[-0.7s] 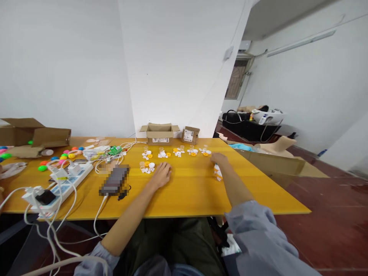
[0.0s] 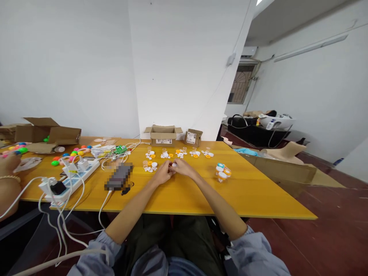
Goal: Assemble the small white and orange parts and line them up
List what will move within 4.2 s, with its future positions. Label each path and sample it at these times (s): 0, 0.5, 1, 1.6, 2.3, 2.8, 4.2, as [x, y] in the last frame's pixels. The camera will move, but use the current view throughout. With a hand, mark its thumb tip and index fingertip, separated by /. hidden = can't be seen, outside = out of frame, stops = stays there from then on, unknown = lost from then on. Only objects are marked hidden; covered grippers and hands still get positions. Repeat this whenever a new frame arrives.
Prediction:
left hand: [174, 172]/[174, 166] [177, 170]/[174, 166] [174, 167]/[174, 166] [177, 166]/[175, 168] [174, 165]/[172, 168] stops

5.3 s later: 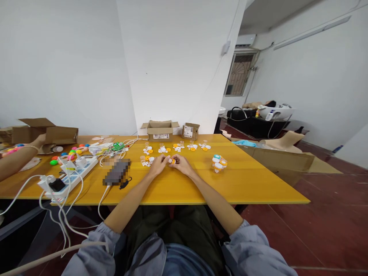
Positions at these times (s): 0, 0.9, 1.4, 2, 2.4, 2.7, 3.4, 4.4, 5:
left hand: [169, 157]/[167, 162] [168, 156]/[167, 159] [167, 159]/[167, 156] [166, 160]/[166, 162] [169, 164]/[170, 165] stops
right hand: [167, 166]/[170, 161] [168, 164]/[172, 160] [171, 161]/[175, 157] [171, 160]/[175, 157] [171, 160]/[175, 157] [171, 160]/[175, 157] [167, 163]/[171, 160] [166, 166]/[167, 164] [166, 166]/[167, 164]

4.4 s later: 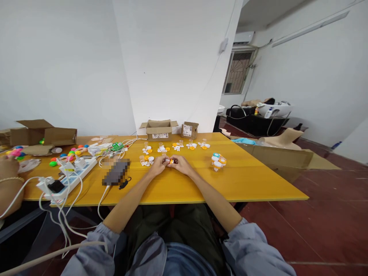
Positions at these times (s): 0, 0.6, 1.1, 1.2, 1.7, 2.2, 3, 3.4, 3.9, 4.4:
right hand: [165, 166]/[167, 163] [165, 166]/[166, 164] [168, 163]/[169, 159] [170, 162]/[171, 158] [170, 157]/[170, 156] [169, 157]/[170, 161] [170, 156]/[172, 162] [171, 155]/[174, 161] [171, 157]/[169, 159] [169, 157]/[168, 158]

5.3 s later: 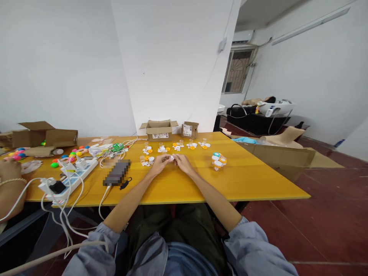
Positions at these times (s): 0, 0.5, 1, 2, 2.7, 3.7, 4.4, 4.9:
left hand: [172, 160]/[173, 159] [168, 158]/[170, 158] [163, 159]/[167, 156] [170, 163]/[172, 162] stops
right hand: [170, 154]/[173, 164] [171, 155]/[173, 163] [168, 165]/[166, 166] [173, 161]/[171, 158] stops

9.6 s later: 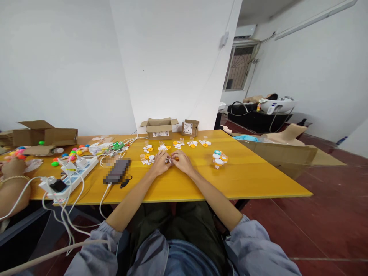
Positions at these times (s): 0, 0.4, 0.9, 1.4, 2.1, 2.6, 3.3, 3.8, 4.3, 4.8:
left hand: [171, 163]/[170, 161] [171, 163]/[171, 161] [171, 162]/[171, 161] [170, 163]/[171, 161] [171, 163]/[171, 161] [171, 163]/[170, 160] [171, 161]/[170, 158] [171, 162]/[170, 159] [167, 156]/[165, 155] [164, 153]/[164, 154]

